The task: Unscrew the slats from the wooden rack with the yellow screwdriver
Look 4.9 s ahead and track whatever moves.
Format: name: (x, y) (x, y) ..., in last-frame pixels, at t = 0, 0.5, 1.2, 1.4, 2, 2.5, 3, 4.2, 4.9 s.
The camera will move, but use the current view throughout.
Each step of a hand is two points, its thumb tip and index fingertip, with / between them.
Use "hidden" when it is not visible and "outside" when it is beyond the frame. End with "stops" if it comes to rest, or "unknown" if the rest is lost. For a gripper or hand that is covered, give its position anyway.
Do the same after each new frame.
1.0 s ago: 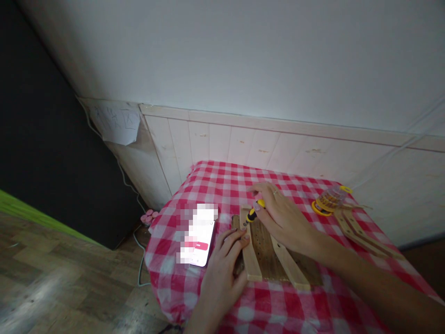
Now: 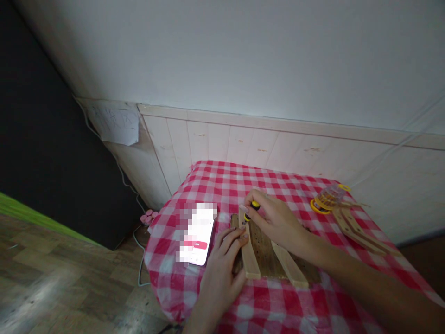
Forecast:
right hand: (243, 204)/(244, 207) (249, 202)/(241, 199) (256, 192)/(253, 193) (252, 191)/(251, 200) (249, 202)/(246, 201) (246, 206)/(245, 205) (248, 200)/(242, 197) (253, 191)/(248, 190) (250, 204)/(250, 208)

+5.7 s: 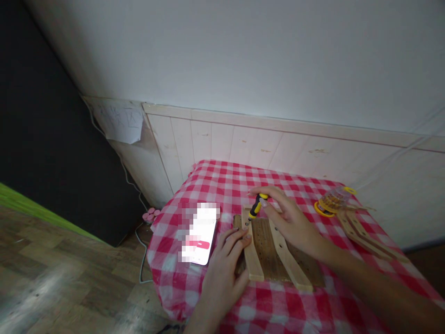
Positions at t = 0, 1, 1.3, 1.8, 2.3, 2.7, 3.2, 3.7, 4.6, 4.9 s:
yellow and black screwdriver: (257, 208) (258, 210) (256, 211) (257, 211) (258, 208) (257, 211) (280, 202) (287, 224) (284, 215) (286, 219)
right hand: (262, 201)/(248, 192) (253, 205)/(245, 191) (257, 196)/(245, 185) (258, 203)/(248, 197) (250, 204)/(255, 207) (255, 199)/(248, 197) (268, 197)/(261, 193) (246, 220)/(249, 223) (252, 223)/(244, 223) (250, 219)/(249, 219)

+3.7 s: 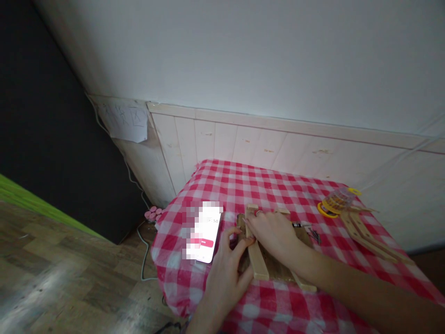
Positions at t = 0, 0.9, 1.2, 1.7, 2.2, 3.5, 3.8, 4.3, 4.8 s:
yellow and black screwdriver: (291, 224) (288, 215) (290, 219) (290, 211) (292, 216) stops
right hand: (250, 219)/(253, 222) (256, 222)/(248, 222) (254, 218)/(253, 218) (258, 220)/(252, 221) (258, 218)/(253, 216) (260, 221)/(252, 216) (254, 220)/(253, 217) (262, 219)/(252, 217) (253, 219)/(254, 214)

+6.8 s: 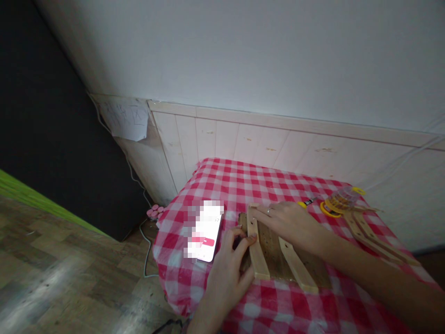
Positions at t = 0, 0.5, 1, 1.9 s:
yellow and black screwdriver: (303, 204) outside (391, 246) (280, 232)
left hand: (252, 264)/(258, 238) (248, 265)/(256, 239) (244, 262)/(254, 237) (253, 259)/(249, 229)
right hand: (268, 215)/(258, 217) (388, 242)/(379, 243) (333, 235)/(328, 239) (278, 230)/(266, 218)

